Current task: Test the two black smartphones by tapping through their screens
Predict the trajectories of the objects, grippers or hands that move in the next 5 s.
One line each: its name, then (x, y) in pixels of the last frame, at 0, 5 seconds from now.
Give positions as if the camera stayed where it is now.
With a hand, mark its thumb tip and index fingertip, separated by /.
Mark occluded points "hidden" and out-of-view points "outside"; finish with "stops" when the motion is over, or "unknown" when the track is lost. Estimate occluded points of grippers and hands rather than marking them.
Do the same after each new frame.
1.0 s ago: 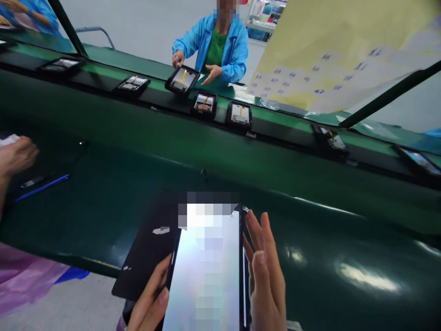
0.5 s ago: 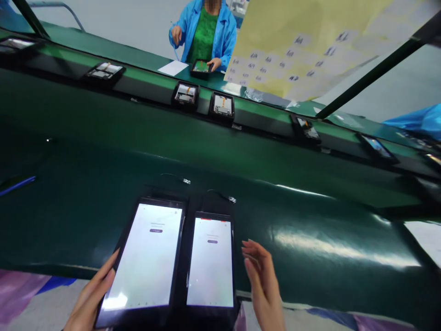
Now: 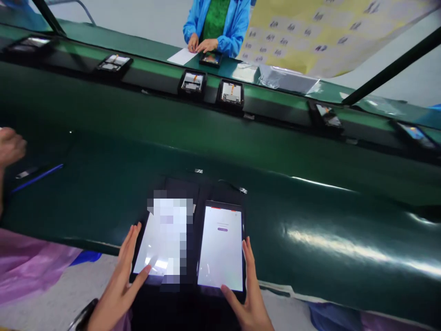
black touchscreen smartphone: (163, 241) (163, 230)
left hand: (146, 258)/(137, 228) (151, 284)/(126, 265)

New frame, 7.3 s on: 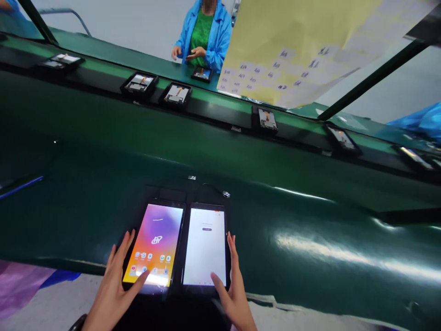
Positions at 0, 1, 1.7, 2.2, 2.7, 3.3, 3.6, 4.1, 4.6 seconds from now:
left hand: (143, 262)/(130, 233) (143, 222)/(158, 213) (140, 254)/(132, 224) (135, 260)/(125, 227) (134, 260)/(126, 228) (136, 257)/(129, 226) (140, 265)/(133, 233) (140, 265)/(143, 238) (139, 263)/(151, 243)
right hand: (217, 266)/(232, 239) (227, 223)/(219, 210) (211, 282)/(196, 269) (229, 276)/(221, 255) (234, 273)/(228, 253) (214, 257)/(227, 231) (209, 269)/(227, 237) (220, 263)/(210, 245) (222, 263)/(214, 245)

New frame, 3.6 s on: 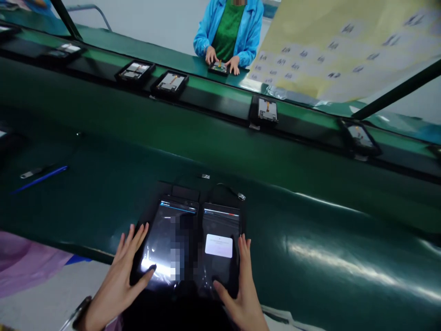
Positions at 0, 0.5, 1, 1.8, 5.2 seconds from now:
left hand: (151, 260)/(145, 228) (152, 261)/(155, 234) (150, 259)/(162, 240) (152, 259)/(154, 232) (162, 270)/(146, 231)
right hand: (220, 274)/(241, 242) (233, 270)/(223, 249) (235, 270)/(227, 250) (233, 271)/(242, 246) (231, 274)/(241, 246)

